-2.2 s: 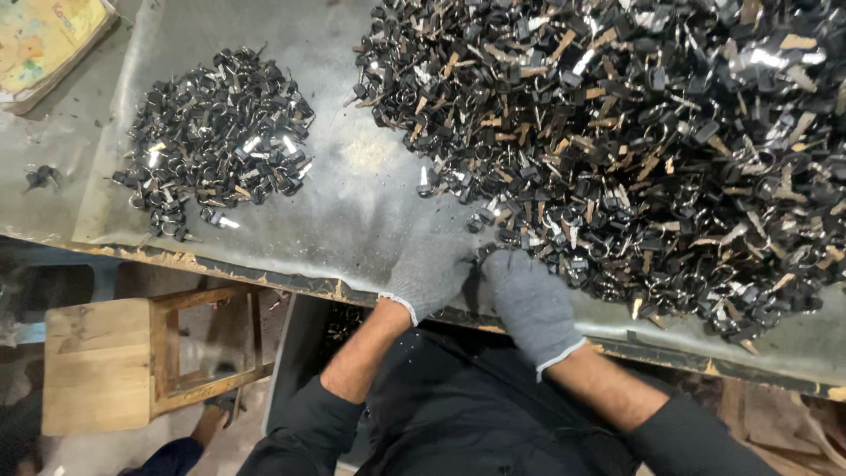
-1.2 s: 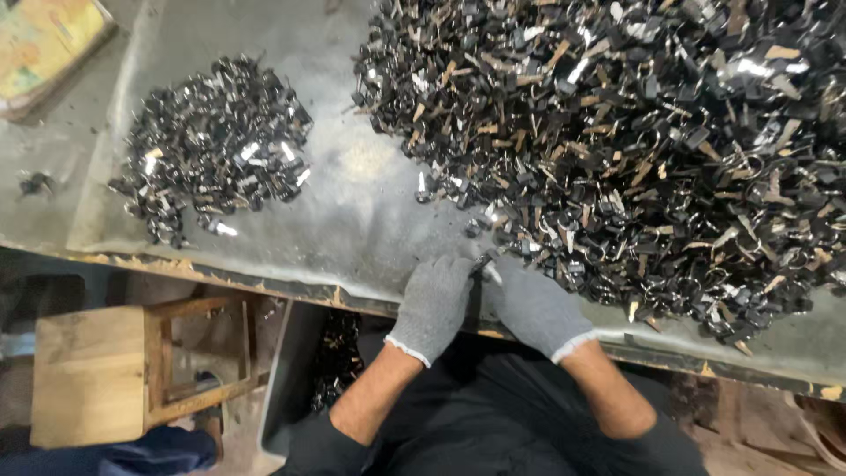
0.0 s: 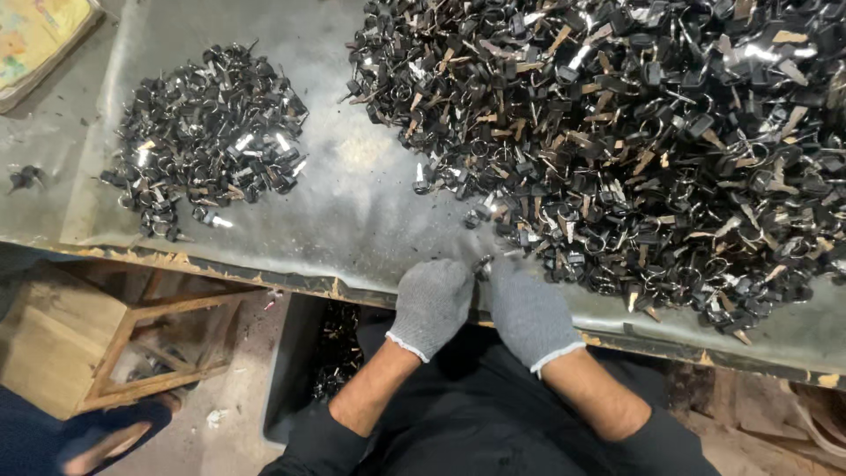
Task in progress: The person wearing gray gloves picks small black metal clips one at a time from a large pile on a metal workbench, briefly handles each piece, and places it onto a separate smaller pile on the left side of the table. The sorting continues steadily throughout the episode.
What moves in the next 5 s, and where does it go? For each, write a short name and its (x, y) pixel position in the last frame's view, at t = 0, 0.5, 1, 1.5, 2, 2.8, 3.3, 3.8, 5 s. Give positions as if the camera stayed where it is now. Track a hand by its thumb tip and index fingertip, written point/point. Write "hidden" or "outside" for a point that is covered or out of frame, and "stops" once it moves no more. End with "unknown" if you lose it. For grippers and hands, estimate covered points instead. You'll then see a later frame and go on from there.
black-headed keys on a ring: (482, 268) (262, 205) stops
black-headed keys on a ring: (475, 217) (439, 219) (407, 221) (493, 255) (482, 262) (485, 258) (486, 264) (487, 261) (482, 255)
left hand: (467, 281)/(462, 285) (488, 225)/(481, 220) (427, 219)/(403, 215) (478, 276)/(467, 250) (472, 275)/(471, 264) (473, 273)/(471, 269) (472, 278)/(470, 273) stops
right hand: (501, 279)/(505, 249) (493, 281)/(506, 242) (492, 283)/(504, 252) (508, 299)/(527, 282) (492, 292)/(503, 263) (495, 286)/(494, 236) (497, 280)/(508, 267) (507, 286)/(511, 270) (484, 285)/(483, 264)

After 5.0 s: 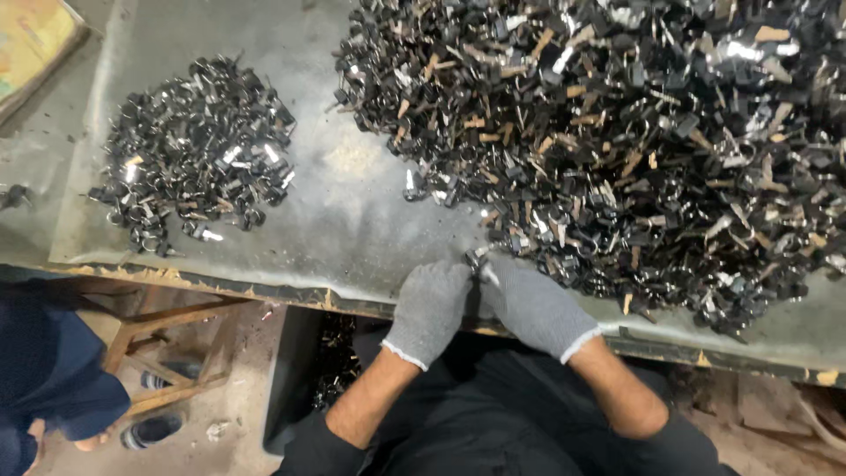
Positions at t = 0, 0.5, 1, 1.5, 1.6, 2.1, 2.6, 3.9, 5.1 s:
black-headed keys on a ring: (476, 260) (473, 259) (475, 277) (477, 281) (473, 272) (478, 262) (481, 276) stops
left hand: (466, 286)/(462, 282) (461, 286)/(474, 267) (467, 286)/(453, 289) (468, 293)/(459, 296) (469, 286)/(459, 290) (463, 291)/(454, 293) (467, 292)/(458, 294) (467, 277)/(466, 271) (467, 286)/(458, 287)
right hand: (479, 291)/(477, 270) (489, 294)/(498, 280) (509, 306)/(507, 263) (497, 294)/(507, 276) (489, 294)/(501, 270) (495, 296)/(502, 250) (499, 297)/(507, 284) (490, 282)/(501, 270) (499, 299)/(501, 288)

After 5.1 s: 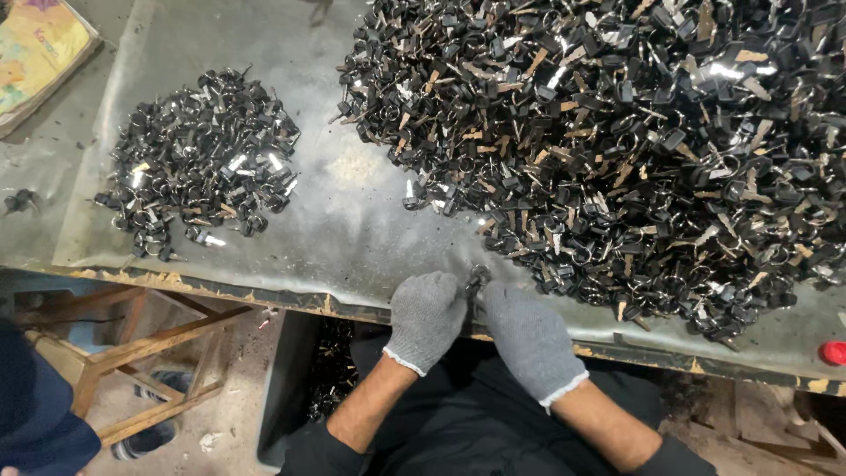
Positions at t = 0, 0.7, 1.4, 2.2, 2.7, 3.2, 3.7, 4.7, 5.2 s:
black-headed keys on a ring: (477, 278) (256, 220) stops
black-headed keys on a ring: (411, 201) (398, 225) (424, 269) (490, 269) (480, 261) (479, 263) (480, 270) (477, 257) (477, 264)
left hand: (465, 294)/(456, 295) (414, 225)/(396, 206) (470, 334)/(467, 326) (473, 289)/(485, 267) (462, 284)/(460, 277) (459, 280)/(476, 246) (463, 287)/(464, 281) stops
right hand: (496, 308)/(499, 297) (484, 290)/(497, 253) (478, 343)/(476, 319) (503, 277)/(511, 266) (486, 301)/(497, 272) (500, 291)/(503, 278) (488, 301)/(498, 290) (487, 298)/(492, 265) (484, 295)/(493, 263)

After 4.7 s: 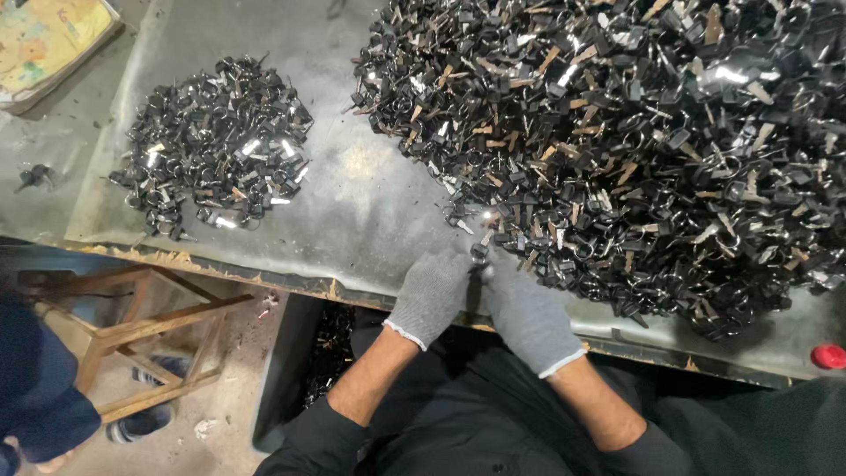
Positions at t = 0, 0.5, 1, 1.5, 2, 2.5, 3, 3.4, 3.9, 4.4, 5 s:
black-headed keys on a ring: (480, 251) (480, 257) (472, 263) (480, 264) (484, 271) (489, 262) (485, 264) (484, 268) (481, 260) (478, 264) (484, 262)
left hand: (463, 277)/(464, 271) (466, 277)/(467, 274) (462, 282)/(465, 261) (465, 295)/(459, 292) (475, 304)/(470, 296) (471, 278)/(465, 258) (471, 280)/(466, 273) (469, 279)/(474, 268) (465, 276)/(471, 266) (464, 277)/(464, 267) (464, 281)/(464, 280)
right hand: (488, 293)/(494, 261) (486, 289)/(495, 258) (481, 276)/(483, 265) (484, 296)/(491, 281) (496, 303)/(508, 260) (505, 305)/(519, 286) (492, 301)/(507, 269) (487, 295)/(506, 285) (496, 284)/(498, 269) (496, 287)/(508, 280) (491, 285)/(495, 265)

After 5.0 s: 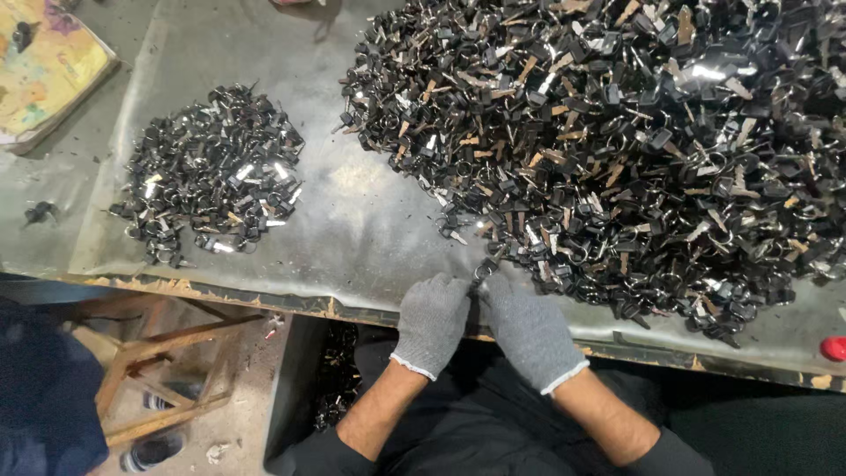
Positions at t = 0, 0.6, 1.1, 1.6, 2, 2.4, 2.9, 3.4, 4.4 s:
black-headed keys on a ring: (482, 271) (477, 277) (300, 211) stops
black-headed keys on a ring: (447, 226) (447, 226) (449, 222) (471, 268) (477, 275) (476, 273) (478, 266) (480, 287) (482, 276)
left hand: (464, 291)/(464, 290) (471, 293)/(463, 298) (460, 232)/(438, 230) (471, 288)/(469, 274) (463, 289)/(465, 277) (471, 293)/(471, 287) (465, 294)/(463, 277) (468, 302)/(461, 304) (482, 294)/(477, 275)
right hand: (491, 293)/(493, 274) (499, 294)/(498, 246) (485, 306)/(488, 258) (498, 310)/(504, 269) (495, 297)/(504, 288) (497, 301)/(503, 286) (483, 296)/(492, 250) (491, 307)/(498, 302) (515, 313)/(531, 301)

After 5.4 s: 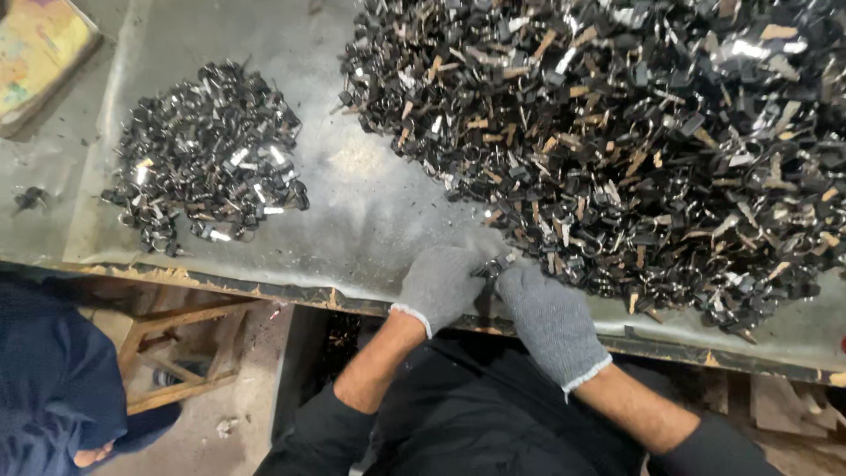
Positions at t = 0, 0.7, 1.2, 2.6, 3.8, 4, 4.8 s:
black-headed keys on a ring: (492, 267) (491, 269) (493, 268) (490, 273) (303, 184) stops
left hand: (474, 282)/(480, 265) (476, 283)/(473, 282) (476, 287)/(474, 281) (477, 290)/(467, 298) (480, 269)/(482, 249) (480, 287)/(468, 268) (475, 287)/(476, 273)
right hand: (514, 294)/(513, 277) (500, 295)/(511, 251) (504, 285)/(510, 271) (498, 288)/(511, 261) (501, 306)/(506, 250) (498, 303)/(508, 265) (504, 302)/(512, 263)

